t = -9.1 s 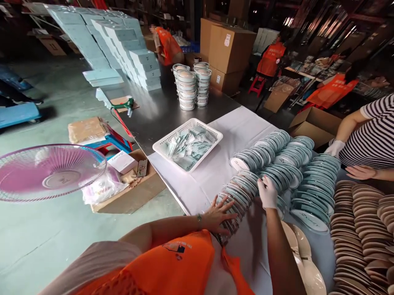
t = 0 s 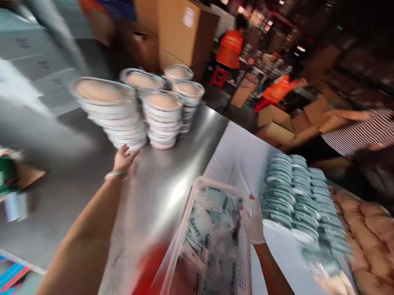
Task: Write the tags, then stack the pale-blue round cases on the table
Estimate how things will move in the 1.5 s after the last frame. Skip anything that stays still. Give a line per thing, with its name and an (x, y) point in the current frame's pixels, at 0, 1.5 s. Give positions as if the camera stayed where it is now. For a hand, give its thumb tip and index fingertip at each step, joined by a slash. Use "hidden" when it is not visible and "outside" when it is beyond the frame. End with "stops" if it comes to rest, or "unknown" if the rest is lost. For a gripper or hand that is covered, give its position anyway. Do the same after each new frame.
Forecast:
stack of pale-blue round cases: (277, 205) (291, 217)
right hand: (243, 207)/(249, 197) (281, 186)/(281, 181)

